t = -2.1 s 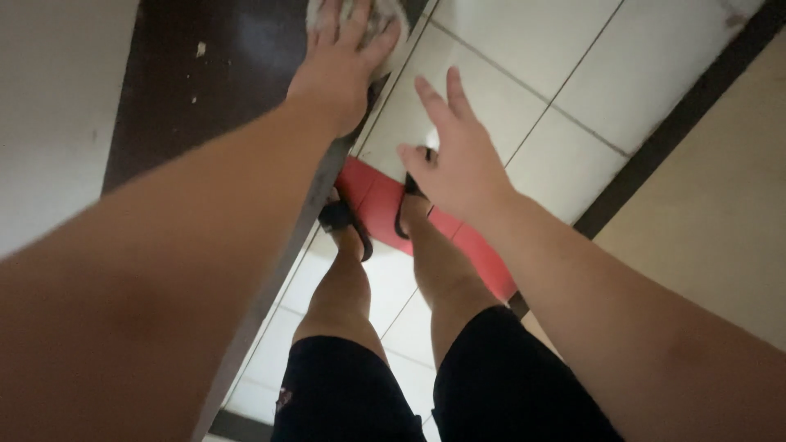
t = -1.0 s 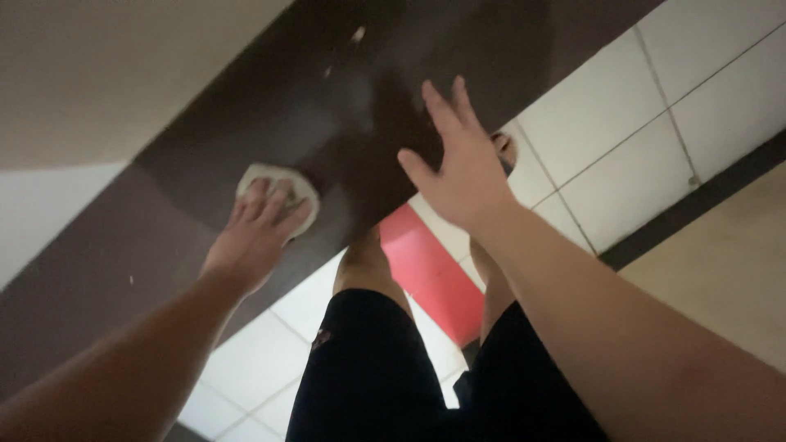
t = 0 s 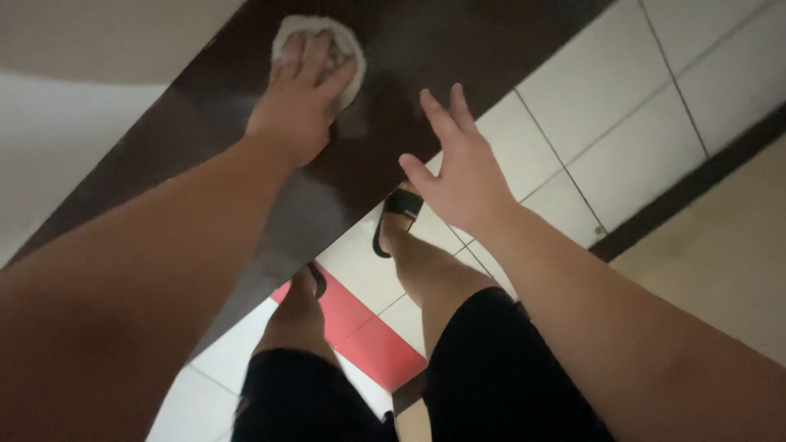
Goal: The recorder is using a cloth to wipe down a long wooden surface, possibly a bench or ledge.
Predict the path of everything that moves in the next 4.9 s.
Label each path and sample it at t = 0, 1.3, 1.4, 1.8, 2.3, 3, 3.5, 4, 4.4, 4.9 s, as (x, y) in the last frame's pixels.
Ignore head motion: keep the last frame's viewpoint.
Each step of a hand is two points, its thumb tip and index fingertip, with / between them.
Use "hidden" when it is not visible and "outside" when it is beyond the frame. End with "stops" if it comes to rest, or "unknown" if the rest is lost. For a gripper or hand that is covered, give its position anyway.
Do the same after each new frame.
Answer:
white cleaning cloth: (318, 59) (306, 56) (295, 70) (169, 213) (212, 165) (323, 104) (204, 223) (162, 301) (205, 230) (314, 120)
left hand: (326, 110)/(356, 62) (325, 107)/(342, 52) (322, 113)/(333, 67) (223, 234)/(194, 191) (259, 203)/(249, 159) (337, 149)/(359, 96) (247, 244)/(238, 222) (203, 279)/(148, 273) (257, 240)/(205, 198) (353, 168)/(347, 109)
right hand: (402, 164)/(428, 88) (384, 168)/(405, 93) (383, 169)/(406, 92) (378, 167)/(398, 88) (379, 167)/(401, 84) (397, 181)/(407, 104) (393, 186)/(399, 105) (407, 211)/(396, 136) (379, 207)/(372, 135) (352, 192)/(358, 114)

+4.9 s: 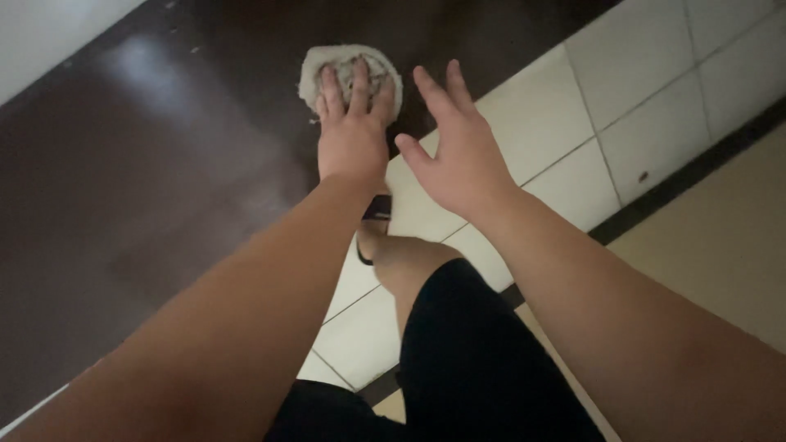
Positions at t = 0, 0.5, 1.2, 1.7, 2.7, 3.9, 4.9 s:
white cleaning cloth: (351, 83) (245, 157) (146, 263) (260, 106) (134, 112) (209, 33) (126, 130)
left hand: (380, 138)/(386, 77) (279, 197)/(291, 158) (192, 246)/(135, 228) (310, 148)/(296, 90) (194, 130)/(156, 94) (258, 86)/(245, 20) (180, 145)/(150, 106)
right hand: (401, 143)/(422, 65) (396, 152)/(409, 73) (400, 153)/(404, 77) (394, 144)/(405, 67) (390, 128)/(403, 52) (376, 134)/(396, 65) (350, 139)/(363, 67)

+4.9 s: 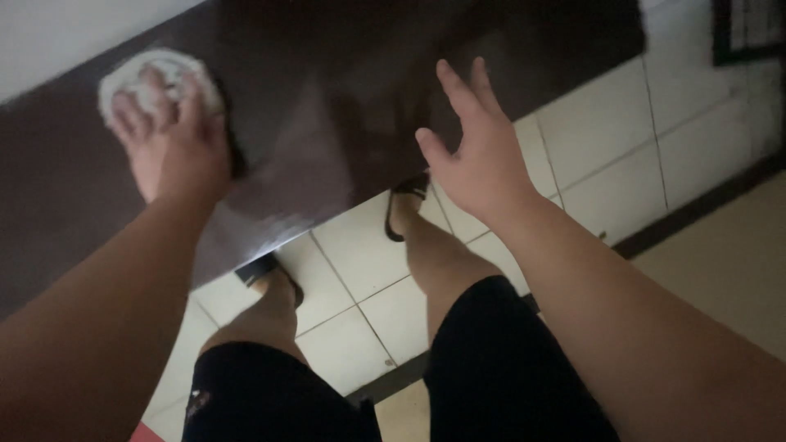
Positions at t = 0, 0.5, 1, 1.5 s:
white cleaning cloth: (160, 90) (12, 264) (169, 199) (363, 116)
left hand: (216, 116)/(189, 67) (73, 254)/(8, 237) (226, 208)/(202, 175) (390, 167)/(402, 124)
right hand: (421, 136)/(446, 60) (347, 152)/(346, 73) (355, 154)/(352, 73) (380, 145)/(383, 62)

